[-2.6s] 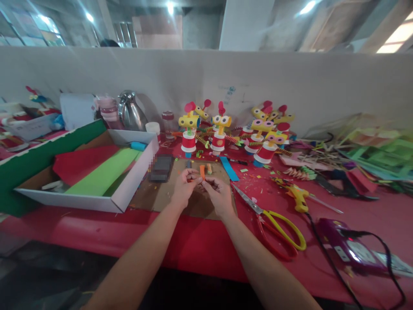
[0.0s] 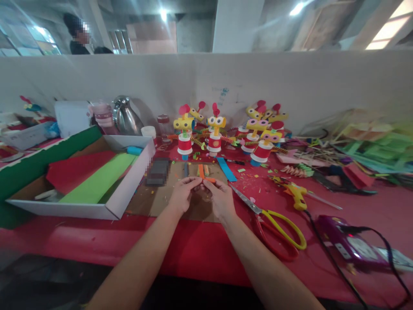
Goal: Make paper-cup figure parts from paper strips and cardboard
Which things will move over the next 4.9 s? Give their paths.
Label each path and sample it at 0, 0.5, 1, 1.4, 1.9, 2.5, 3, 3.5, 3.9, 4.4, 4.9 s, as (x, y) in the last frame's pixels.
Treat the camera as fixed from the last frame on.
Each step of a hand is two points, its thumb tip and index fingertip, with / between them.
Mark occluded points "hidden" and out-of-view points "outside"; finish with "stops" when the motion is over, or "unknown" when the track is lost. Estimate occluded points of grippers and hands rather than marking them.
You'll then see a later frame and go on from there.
right hand: (205, 180)/(204, 179) (201, 183)/(202, 183) (206, 177)/(205, 181) (209, 175)/(208, 177) (206, 179)/(204, 179) (203, 181)/(203, 181) (204, 180)/(204, 180) (203, 181)/(202, 182) (202, 182)/(200, 182) (199, 186)/(197, 179) (205, 182)/(202, 182)

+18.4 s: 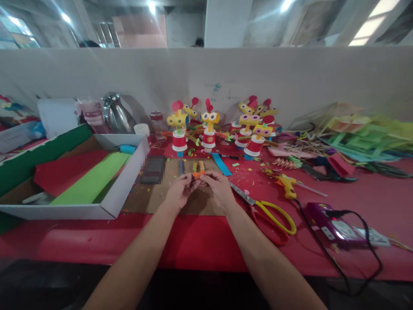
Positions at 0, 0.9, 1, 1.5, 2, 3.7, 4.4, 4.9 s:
scissors with yellow and red handles: (257, 208) (257, 208) (257, 208) (257, 208) (257, 208) (257, 208) (258, 207) (246, 209)
right hand: (200, 176)/(201, 176) (198, 178)/(197, 171) (199, 176)/(198, 171) (197, 178)/(197, 174) (198, 179)/(197, 180) (201, 180)/(193, 176) (269, 219)/(260, 206) (238, 225)/(243, 199)

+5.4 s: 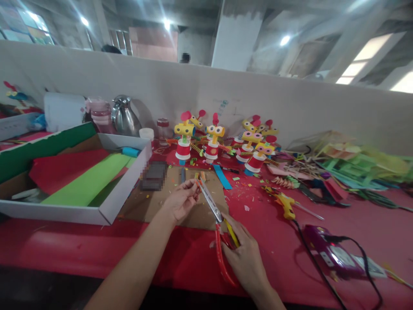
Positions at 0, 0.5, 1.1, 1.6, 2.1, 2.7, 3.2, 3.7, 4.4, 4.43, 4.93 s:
orange folded paper strips: (198, 184) (199, 186) (200, 185) (202, 189) (204, 189) (205, 192) (206, 195) (207, 189) (208, 193) stops
scissors with yellow and red handles: (223, 226) (222, 228) (252, 223) (256, 220) stops
left hand: (201, 184)/(197, 184) (202, 186)/(198, 184) (199, 184)/(196, 181) (203, 187)/(201, 184) (206, 191)/(206, 185) (207, 191)/(204, 189) (209, 194)/(203, 193) (206, 190)/(203, 187) (210, 193)/(207, 188) stops
right hand: (223, 239)/(221, 213) (225, 240)/(219, 214) (252, 230)/(248, 213) (217, 201)/(213, 192) (211, 194)/(205, 190) (209, 195)/(205, 194) (211, 199)/(206, 199) (209, 194)/(208, 190) (212, 191)/(211, 192) stops

